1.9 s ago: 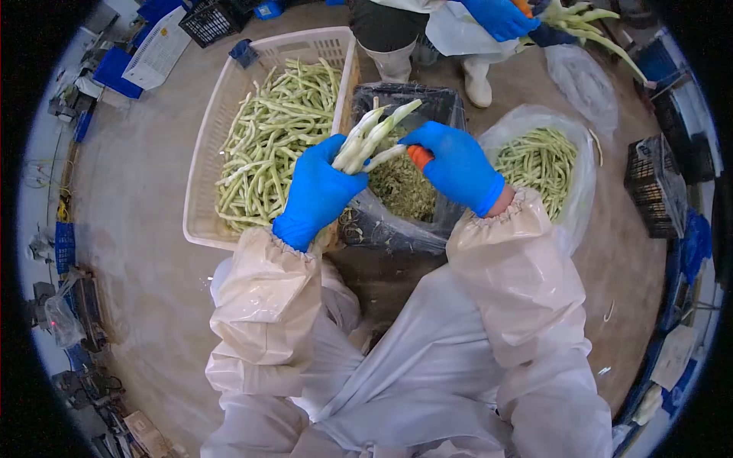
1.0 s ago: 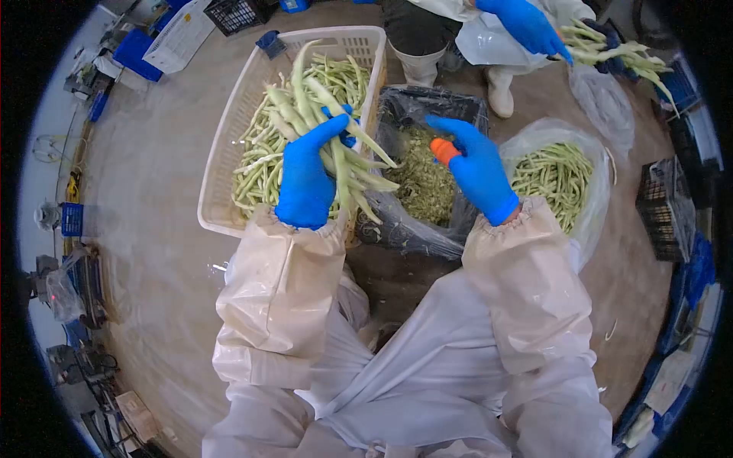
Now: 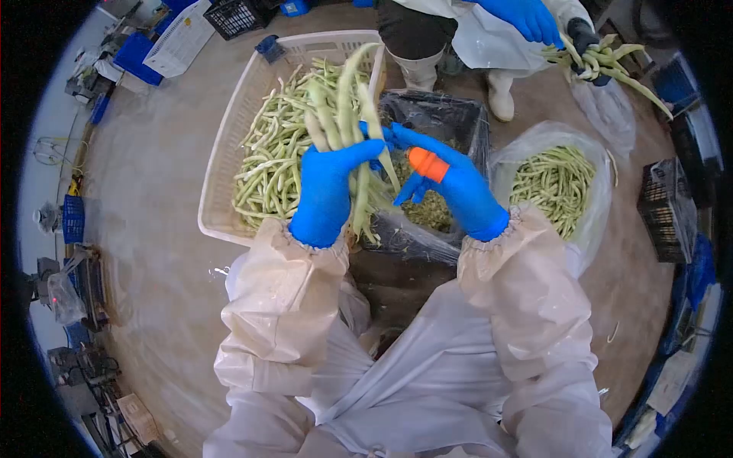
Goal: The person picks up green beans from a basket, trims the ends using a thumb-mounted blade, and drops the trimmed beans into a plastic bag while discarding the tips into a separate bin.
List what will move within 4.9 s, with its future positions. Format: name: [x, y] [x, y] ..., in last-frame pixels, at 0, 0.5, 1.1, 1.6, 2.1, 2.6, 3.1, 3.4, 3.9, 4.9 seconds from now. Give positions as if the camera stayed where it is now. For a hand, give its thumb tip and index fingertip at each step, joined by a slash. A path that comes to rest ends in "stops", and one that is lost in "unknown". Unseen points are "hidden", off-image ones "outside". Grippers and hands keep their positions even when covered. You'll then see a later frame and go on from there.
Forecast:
bunch of green beans: [350, 143] [316, 145] [326, 143] [397, 172] [279, 145] [300, 156] [395, 187] [381, 178] [381, 170] [341, 160]
left hand: [369, 139]/[367, 123] [321, 128]/[325, 116] [350, 133]/[347, 123] [411, 180]/[403, 156] [262, 114]/[274, 106] [311, 123]/[322, 122] [422, 177]/[432, 174] [404, 168]/[410, 161] [408, 175]/[406, 166] [351, 131]/[353, 132]
right hand: [417, 156]/[398, 141] [428, 157]/[425, 153] [425, 166]/[423, 163] [430, 183]/[423, 175] [446, 145]/[437, 140] [444, 149]/[444, 126] [442, 148]/[432, 139] [452, 136]/[445, 131] [453, 141]/[448, 130] [417, 173]/[410, 168]

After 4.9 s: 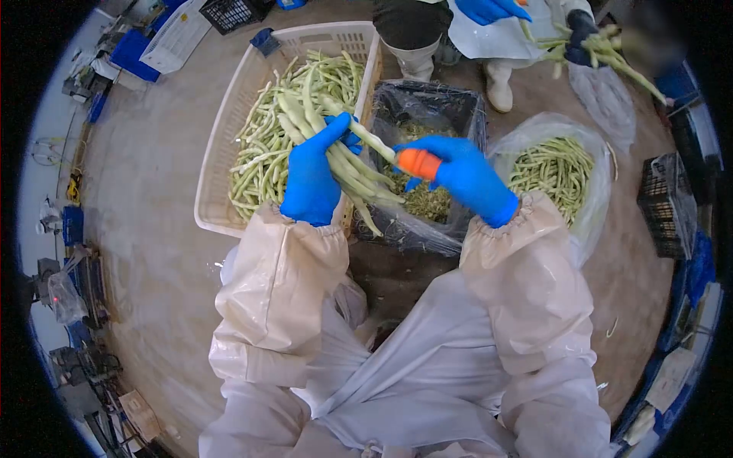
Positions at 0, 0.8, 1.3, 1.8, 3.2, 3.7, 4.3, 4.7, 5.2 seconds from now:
bunch of green beans: [332, 149] [371, 152] [371, 158] [356, 139] [293, 131] [385, 163] [321, 143] [373, 161] [371, 151]
left hand: [342, 119]/[344, 120] [393, 159]/[381, 142] [394, 168]/[384, 157] [379, 138]/[380, 125] [316, 117]/[320, 102] [415, 163]/[413, 150] [338, 120]/[347, 118] [402, 167]/[394, 156] [396, 150]/[391, 138]
right hand: [409, 161]/[403, 156] [457, 116]/[451, 99] [446, 143]/[432, 125] [425, 159]/[420, 155] [465, 116]/[452, 116] [435, 132]/[421, 117] [482, 119]/[463, 108] [433, 152]/[423, 132] [429, 155]/[417, 151]

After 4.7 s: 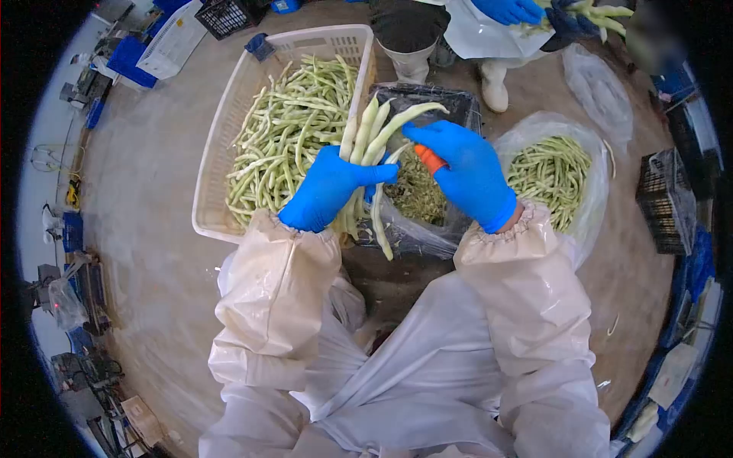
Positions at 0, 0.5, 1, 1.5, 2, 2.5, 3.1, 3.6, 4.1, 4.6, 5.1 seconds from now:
bunch of green beans: [364, 166] [361, 156] [189, 134] [354, 172] [317, 158] [315, 152] [346, 153] [359, 172] [352, 170] [348, 157] [277, 137]
left hand: [392, 171]/[385, 160] [385, 155]/[381, 143] [210, 120]/[207, 115] [385, 183]/[387, 147] [347, 135]/[343, 141] [321, 119]/[328, 104] [377, 153]/[367, 147] [389, 183]/[385, 151] [390, 168]/[391, 159] [379, 143]/[383, 138] [261, 109]/[265, 99]
right hand: [424, 156]/[413, 136] [420, 159]/[408, 155] [436, 145]/[426, 115] [428, 151]/[414, 126] [479, 112]/[478, 99] [416, 143]/[413, 139] [415, 143]/[407, 111] [422, 164]/[413, 153] [422, 153]/[410, 153] [419, 155]/[409, 154] [435, 145]/[426, 128]

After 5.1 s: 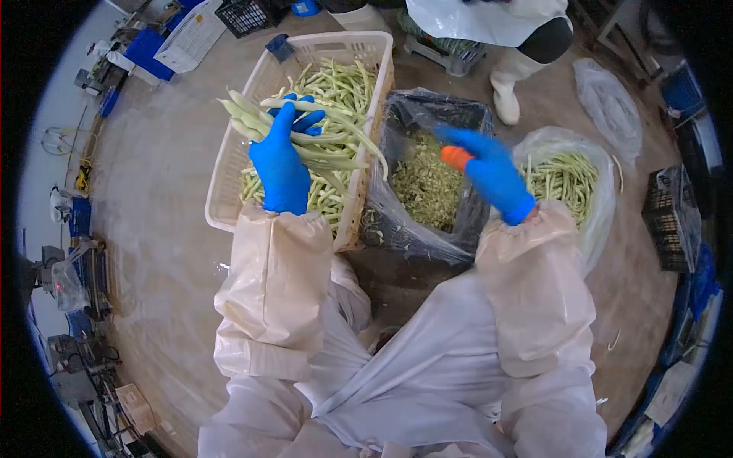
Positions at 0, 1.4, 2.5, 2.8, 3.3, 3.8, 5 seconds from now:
bunch of green beans: [300, 135] [395, 167] [325, 153] [364, 155] [359, 153] [371, 155] [348, 139]
left hand: [287, 106]/[290, 98] [406, 160]/[403, 149] [326, 115]/[339, 105] [371, 131]/[386, 130] [374, 132]/[374, 130] [396, 154]/[389, 145] [365, 129]/[365, 125]
right hand: [449, 151]/[441, 135] [433, 163]/[424, 159] [390, 189]/[394, 150] [377, 200]/[379, 190] [382, 196]/[400, 186] [431, 150]/[433, 125] [428, 173]/[419, 173]

